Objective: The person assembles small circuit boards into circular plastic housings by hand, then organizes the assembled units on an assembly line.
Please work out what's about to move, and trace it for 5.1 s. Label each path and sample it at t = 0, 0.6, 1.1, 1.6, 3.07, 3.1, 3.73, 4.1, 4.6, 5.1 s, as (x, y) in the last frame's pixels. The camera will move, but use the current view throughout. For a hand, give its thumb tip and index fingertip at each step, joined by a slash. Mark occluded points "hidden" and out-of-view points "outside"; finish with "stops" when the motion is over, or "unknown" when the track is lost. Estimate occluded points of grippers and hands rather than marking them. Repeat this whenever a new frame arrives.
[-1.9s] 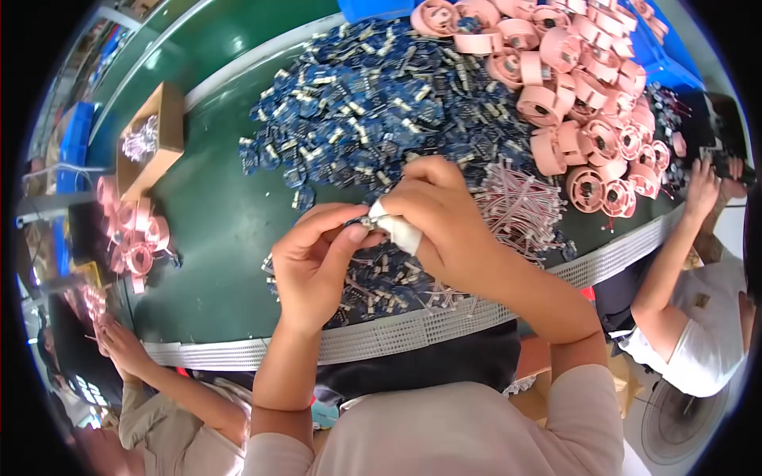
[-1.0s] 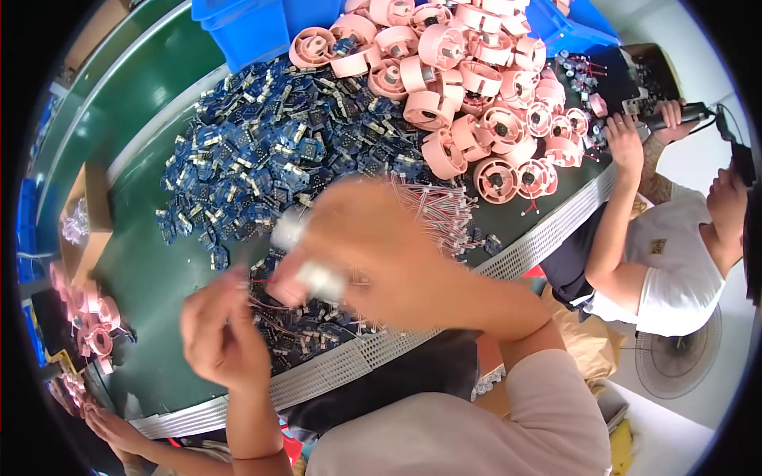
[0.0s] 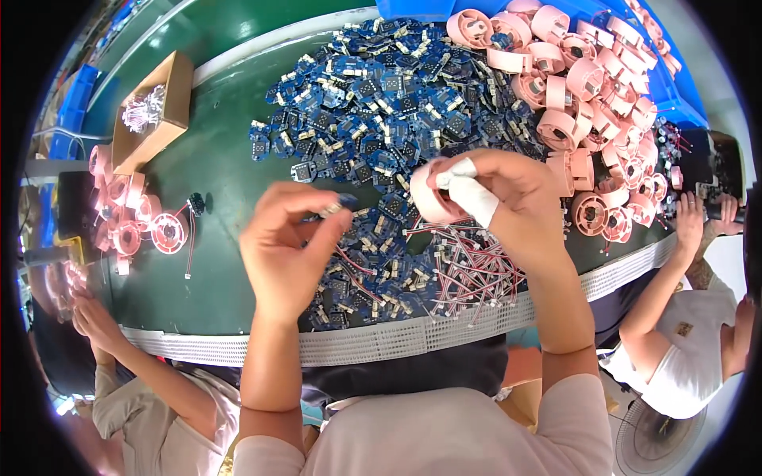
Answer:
pink round plastic housing: (436, 190) (408, 199) (407, 204) (410, 208) (400, 237) (400, 240) (397, 240) (395, 243) (396, 252) (185, 213)
small blue circuit board: (337, 205) (380, 229) (382, 225) (386, 229) (364, 211) (365, 212) (371, 215) (368, 217) (354, 231) (191, 255)
red and white connector wire: hidden hidden hidden hidden (430, 212) (429, 212) (424, 218) (413, 221) (387, 225) hidden
left hand: (344, 218)/(334, 196) (372, 238)/(377, 212) (380, 238)/(378, 223) (382, 239)/(385, 222) (370, 225)/(365, 194) (368, 226)/(363, 194) (373, 227)/(370, 202) (375, 231)/(370, 205) (360, 240)/(356, 220) (277, 183)/(265, 160)
right hand: (454, 183)/(443, 178) (410, 239)/(403, 222) (400, 244)/(398, 233) (407, 247)/(414, 237) (407, 216)/(403, 201) (409, 217)/(406, 201) (402, 227)/(407, 210) (400, 229)/(402, 216) (406, 239)/(409, 214) (598, 143)/(598, 134)

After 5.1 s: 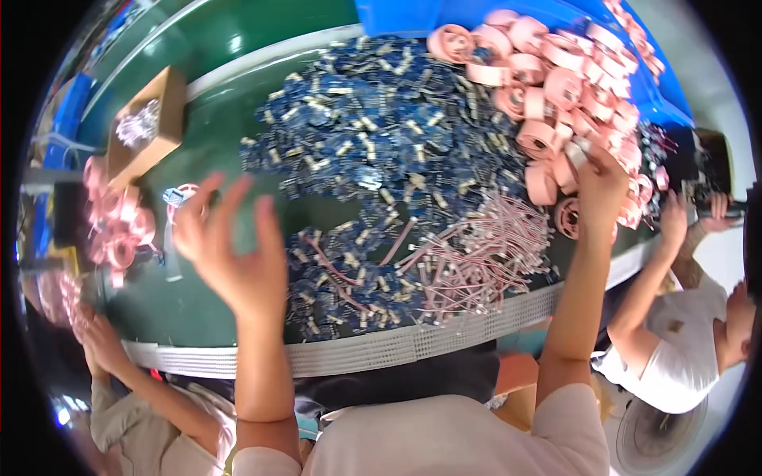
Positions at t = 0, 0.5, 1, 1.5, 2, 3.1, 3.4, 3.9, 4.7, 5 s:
pink round plastic housing: hidden (467, 185) (414, 197) (408, 206) (379, 224) (378, 236) (376, 237) (368, 242) stops
small blue circuit board: hidden (318, 187) (372, 235) (371, 238) (339, 204) (346, 217) (344, 218) (338, 223) (352, 225) (352, 254)
red and white connector wire: hidden hidden hidden hidden hidden (397, 224) (367, 211) (362, 216) (398, 235) (365, 211)
left hand: (259, 202)/(246, 181) (317, 206)/(312, 194) (360, 239)/(371, 220) (367, 243)/(370, 228) (331, 208)/(333, 196) (350, 226)/(348, 201) (351, 232)/(346, 205) (346, 234)/(340, 209) (349, 236)/(349, 215) (353, 263)/(357, 244)
right hand: (576, 148)/(576, 138) (464, 184)/(470, 165) (401, 237)/(403, 220) (393, 246)/(392, 232) (404, 234)/(388, 218) (376, 230)/(380, 215) (380, 233)/(384, 211) (379, 227)/(376, 213) (379, 235)/(377, 224) (382, 257)/(384, 255)

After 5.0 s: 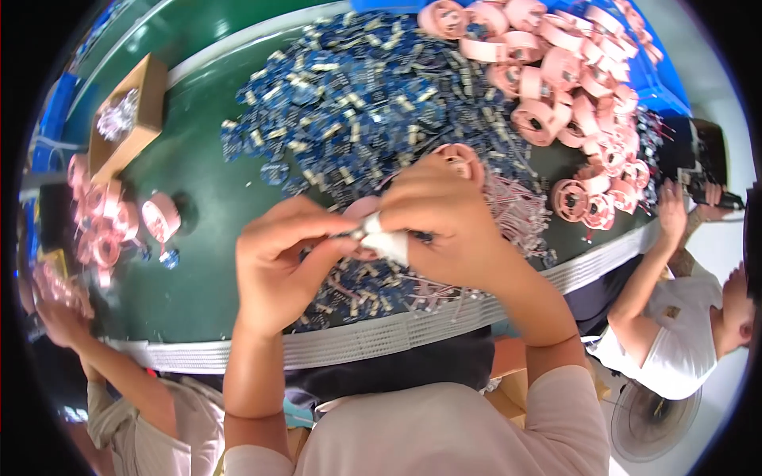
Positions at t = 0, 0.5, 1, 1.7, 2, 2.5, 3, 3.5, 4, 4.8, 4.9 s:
pink round plastic housing: (366, 220) (324, 215) (160, 190) stops
small blue circuit board: (350, 233) (245, 220) (193, 168) stops
pink round plastic housing: hidden hidden hidden (423, 224) (381, 225) (411, 221) (395, 223) (380, 225) (379, 231) (376, 240) (376, 239)
small blue circuit board: hidden hidden hidden (328, 206) (331, 210) (347, 208) stops
red and white connector wire: (363, 189) (301, 147) (243, 175) (183, 211) stops
left hand: (351, 242)/(356, 223) (256, 226)/(242, 208) (264, 185)/(259, 161) (338, 216)/(342, 189) (336, 221)/(348, 184) (351, 223)/(352, 190) (337, 222)/(341, 201) (329, 212)/(338, 187) (340, 222)/(337, 201) (351, 227)/(351, 205) (351, 225)/(349, 197)
right hand: (382, 236)/(384, 235) (509, 127)/(527, 114) (619, 110)/(627, 104) (391, 212)/(381, 196) (384, 218)/(386, 207) (381, 222)/(381, 203) (364, 247)/(359, 220) (523, 243)/(510, 229) (414, 216)/(410, 189) (377, 227)/(374, 207) (382, 225)/(377, 206)

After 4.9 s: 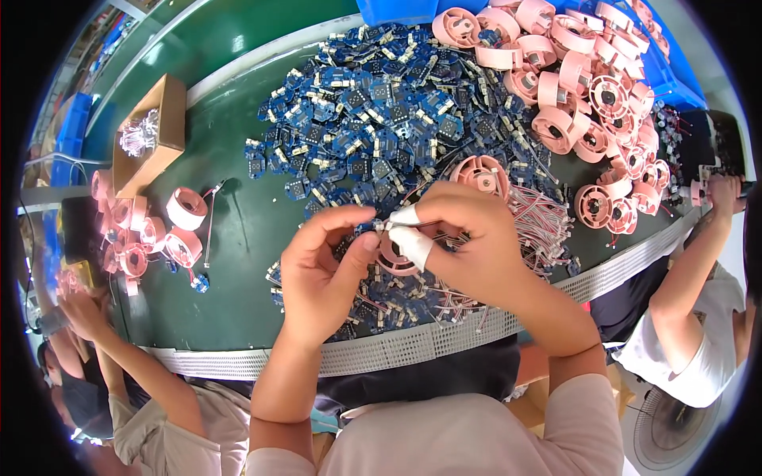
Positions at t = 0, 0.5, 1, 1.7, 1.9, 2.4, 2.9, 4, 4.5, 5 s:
pink round plastic housing: (399, 253) (394, 252) (388, 247) (390, 263) (367, 255) (190, 167) (190, 167) hidden hidden hidden
small blue circuit board: (369, 226) (370, 229) (371, 232) (368, 292) (309, 255) (224, 145) (224, 145) hidden hidden hidden
small blue circuit board: hidden hidden hidden hidden hidden hidden (354, 238) (379, 241) (380, 252) (391, 263)
red and white connector wire: (426, 228) (425, 225) (422, 229) (375, 229) (361, 229) (220, 183) (220, 183) hidden hidden hidden
red and white connector wire: hidden hidden hidden hidden hidden hidden hidden (420, 241) (400, 251) (403, 262)
left hand: (374, 240)/(371, 213) (375, 240)/(375, 219) (376, 243)/(373, 222) (369, 287)/(369, 272) (302, 255)/(296, 242) (219, 227)/(194, 205) (361, 239)/(369, 214) (378, 256)/(373, 226) (382, 262)/(380, 241) (387, 271)/(386, 255)
right hand: (405, 239)/(399, 221) (405, 235)/(404, 220) (397, 242)/(397, 225) (396, 294)/(406, 284) (435, 234)/(446, 204) (508, 181)/(509, 153) (532, 175)/(530, 144) (412, 257)/(406, 238) (419, 260)/(413, 249) (407, 276)/(415, 264)

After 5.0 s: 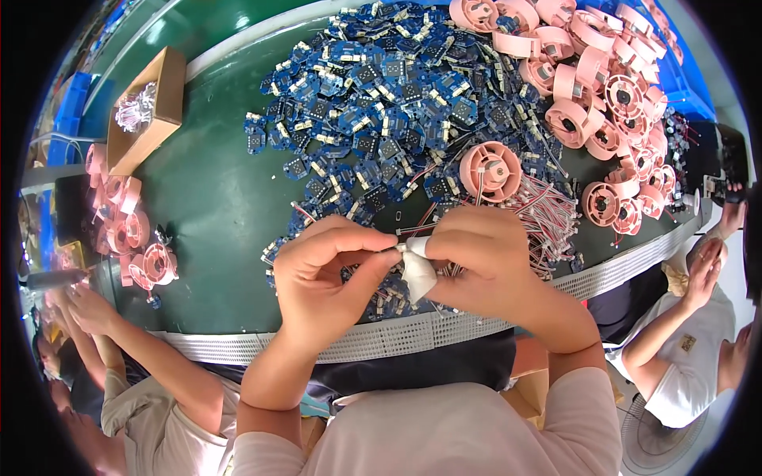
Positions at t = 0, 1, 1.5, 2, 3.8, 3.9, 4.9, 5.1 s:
pink round plastic housing: (491, 171) (491, 171) (504, 146) (511, 161) (401, 218) (385, 207) (168, 172) (168, 172)
small blue circuit board: (396, 248) (398, 257) (337, 210) (347, 216) (367, 227) (343, 222) (189, 194) (189, 194)
red and white connector wire: (408, 248) (441, 242) (388, 174) (393, 187) (386, 180) (365, 172) hidden hidden
red and white connector wire: hidden hidden hidden hidden hidden hidden (464, 151) (433, 168)
left hand: (391, 256)/(392, 239) (385, 260)/(382, 236) (337, 215)/(323, 196) (346, 223)/(336, 195) (350, 225)/(349, 220) (335, 221)/(330, 215) (376, 216)/(373, 180) (375, 221)/(370, 196)
right hand: (412, 262)/(422, 250) (453, 248)/(447, 207) (487, 171)/(511, 133) (492, 180)/(495, 144) (435, 193)/(438, 169) (443, 164)/(449, 139) (478, 164)/(472, 136) (458, 180)/(449, 158)

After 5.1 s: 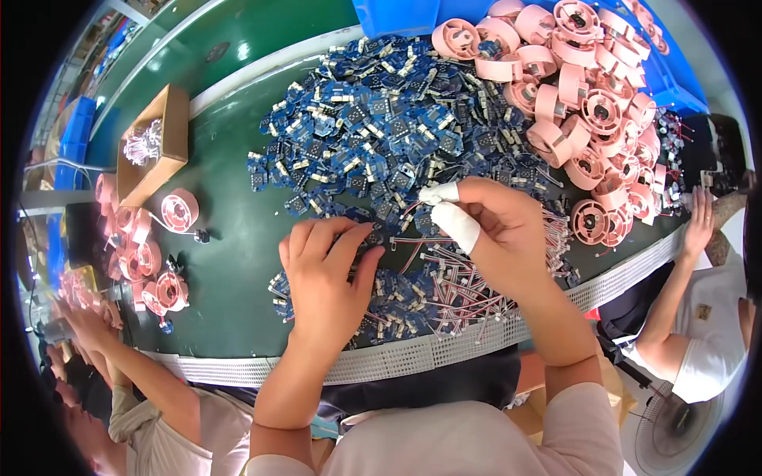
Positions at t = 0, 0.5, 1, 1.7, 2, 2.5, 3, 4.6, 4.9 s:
small blue circuit board: (371, 236) (367, 250) (349, 257) (374, 250) (374, 254) (364, 273) (346, 254) (388, 258) (392, 256)
pink round plastic housing: hidden hidden hidden hidden hidden hidden (623, 196) (431, 211) (429, 208)
red and white connector wire: (418, 202) (400, 240) (384, 254) (421, 246) (429, 250) (428, 257) (396, 224) (402, 268) (406, 269)
left hand: (371, 252)/(365, 229) (344, 253)/(378, 221) (373, 260)/(369, 237) (377, 262)/(379, 241) (377, 263)/(382, 244) (371, 276)/(377, 261) (350, 260)/(350, 241) (386, 266)/(391, 245) (387, 262)/(392, 244)
right hand: (442, 212)/(432, 193) (422, 241)/(411, 223) (399, 268)/(395, 247) (405, 259)/(407, 245) (403, 265)/(405, 248) (397, 283)/(409, 272) (598, 178)/(611, 162) (420, 257)/(428, 245) (421, 261)/(420, 246)

